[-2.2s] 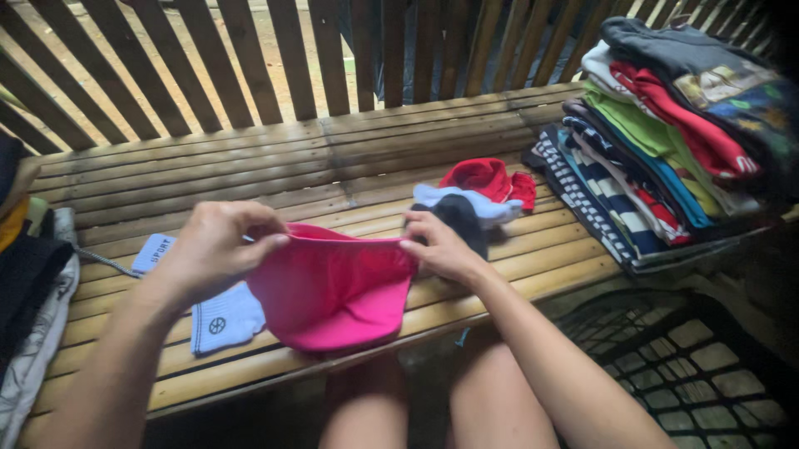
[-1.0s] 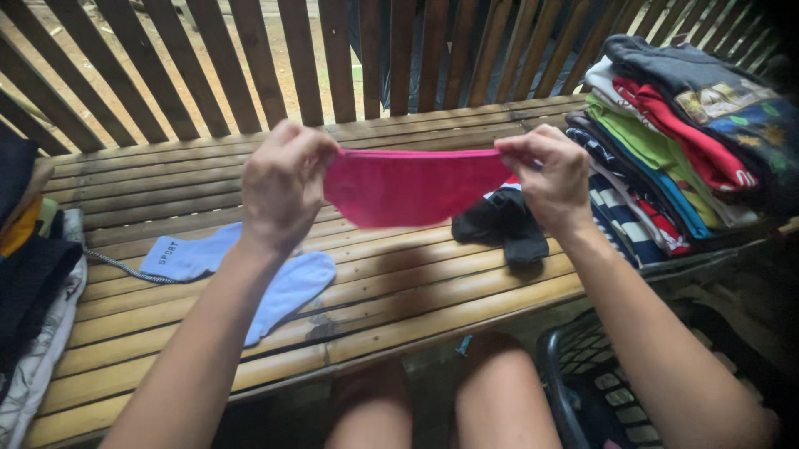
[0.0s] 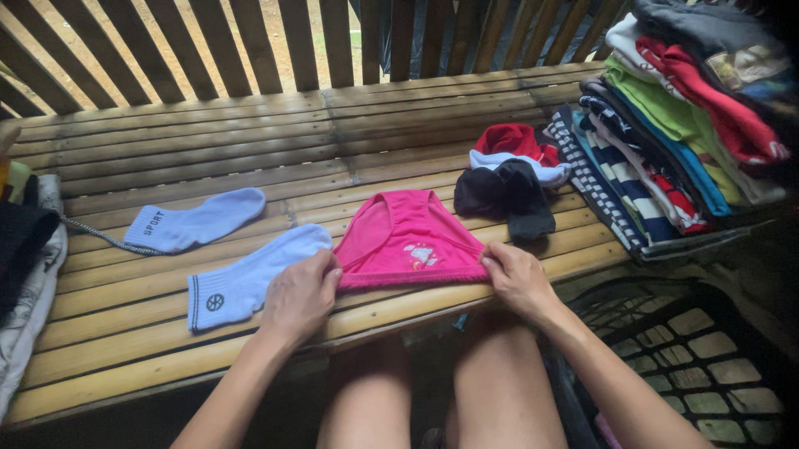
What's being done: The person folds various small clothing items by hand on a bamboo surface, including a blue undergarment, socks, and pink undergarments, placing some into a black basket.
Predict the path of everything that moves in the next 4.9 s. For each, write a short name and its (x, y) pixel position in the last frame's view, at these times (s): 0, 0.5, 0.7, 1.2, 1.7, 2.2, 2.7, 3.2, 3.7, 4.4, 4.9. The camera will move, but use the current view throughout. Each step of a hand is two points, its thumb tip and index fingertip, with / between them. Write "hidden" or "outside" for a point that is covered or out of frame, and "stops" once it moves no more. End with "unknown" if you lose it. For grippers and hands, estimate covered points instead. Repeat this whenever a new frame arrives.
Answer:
left hand: (340, 271)/(334, 269) (393, 292)/(386, 278) (398, 292)/(392, 282) (391, 278)/(383, 268) (370, 279)/(360, 270) (378, 293)/(382, 285) (365, 257)/(368, 252) (389, 282)/(402, 266) (384, 280)/(392, 265) (382, 266)/(395, 251) (403, 270)/(408, 262)
right hand: (484, 259)/(484, 257) (425, 288)/(423, 273) (425, 287)/(428, 276) (426, 271)/(435, 266) (444, 270)/(446, 268) (444, 288)/(434, 276) (450, 246)/(456, 248) (446, 276)/(430, 261) (441, 266)/(433, 259) (445, 242)/(438, 240) (437, 270)/(436, 259)

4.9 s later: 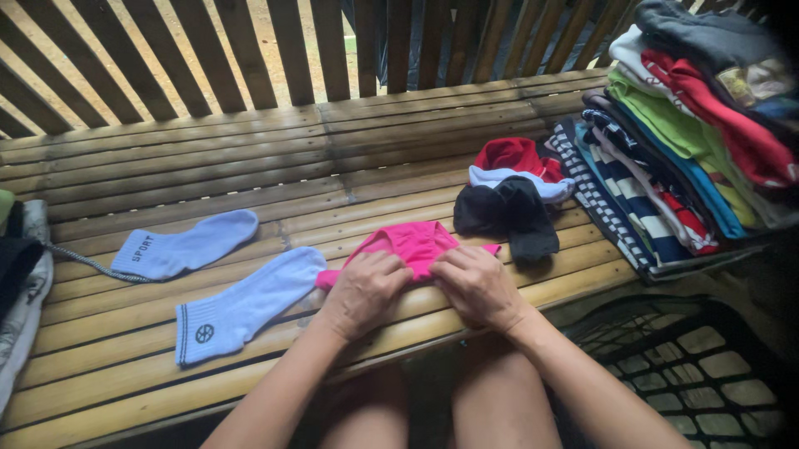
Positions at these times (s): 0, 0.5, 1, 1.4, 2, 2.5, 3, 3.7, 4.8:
pink underwear: (413, 251) (414, 245) (415, 241) (418, 234) (425, 232) (428, 254) (445, 291) (439, 291) (446, 297)
left hand: (402, 284)/(408, 275) (389, 261)/(396, 251) (403, 263)/(400, 261) (404, 247)/(400, 240) (422, 240)/(425, 232) (418, 242)/(415, 249) (441, 277)/(456, 276) (442, 287)/(451, 279) (438, 302)/(444, 304)
right hand: (437, 284)/(436, 273) (439, 245)/(440, 240) (435, 260)/(431, 247) (435, 228)/(438, 228) (436, 223)/(444, 223) (484, 224)/(483, 218) (471, 252)/(467, 227) (466, 272)/(458, 256) (452, 309)/(451, 282)

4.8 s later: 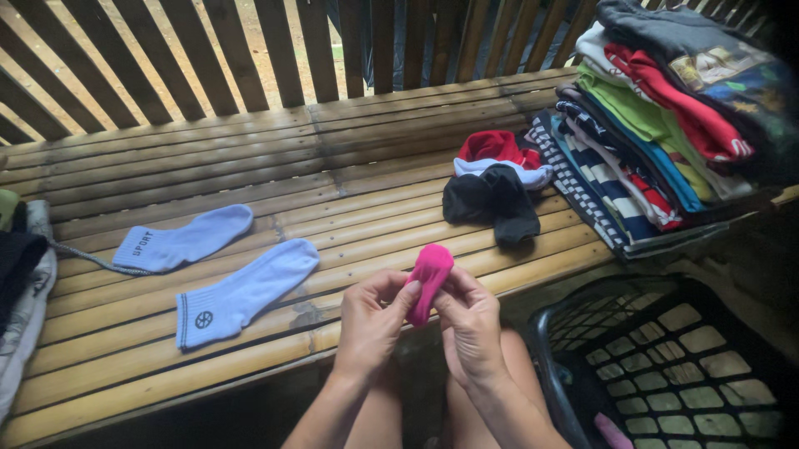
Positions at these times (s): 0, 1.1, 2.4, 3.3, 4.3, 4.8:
pink underwear: (428, 279) (429, 298) (410, 302) (440, 312) (449, 317) (456, 321)
left hand: (420, 284)/(427, 286) (406, 273)/(417, 279) (406, 290)/(412, 282) (425, 325)/(420, 307) (444, 337)/(423, 308) (411, 317)/(418, 310)
right hand: (433, 290)/(432, 266) (444, 298)/(426, 272) (417, 308)/(408, 293) (473, 289)/(451, 292) (483, 304)/(470, 295) (493, 301)/(474, 293)

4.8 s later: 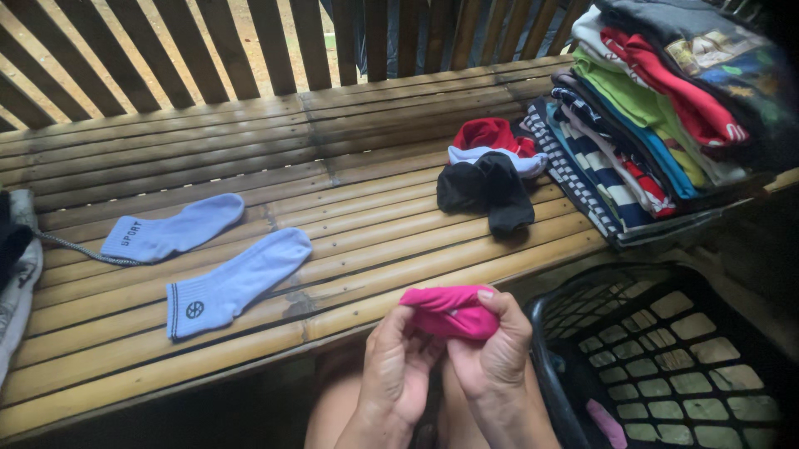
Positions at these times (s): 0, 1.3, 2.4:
right hand: (489, 292)/(469, 283) (490, 289)/(476, 284) (504, 294)/(496, 297)

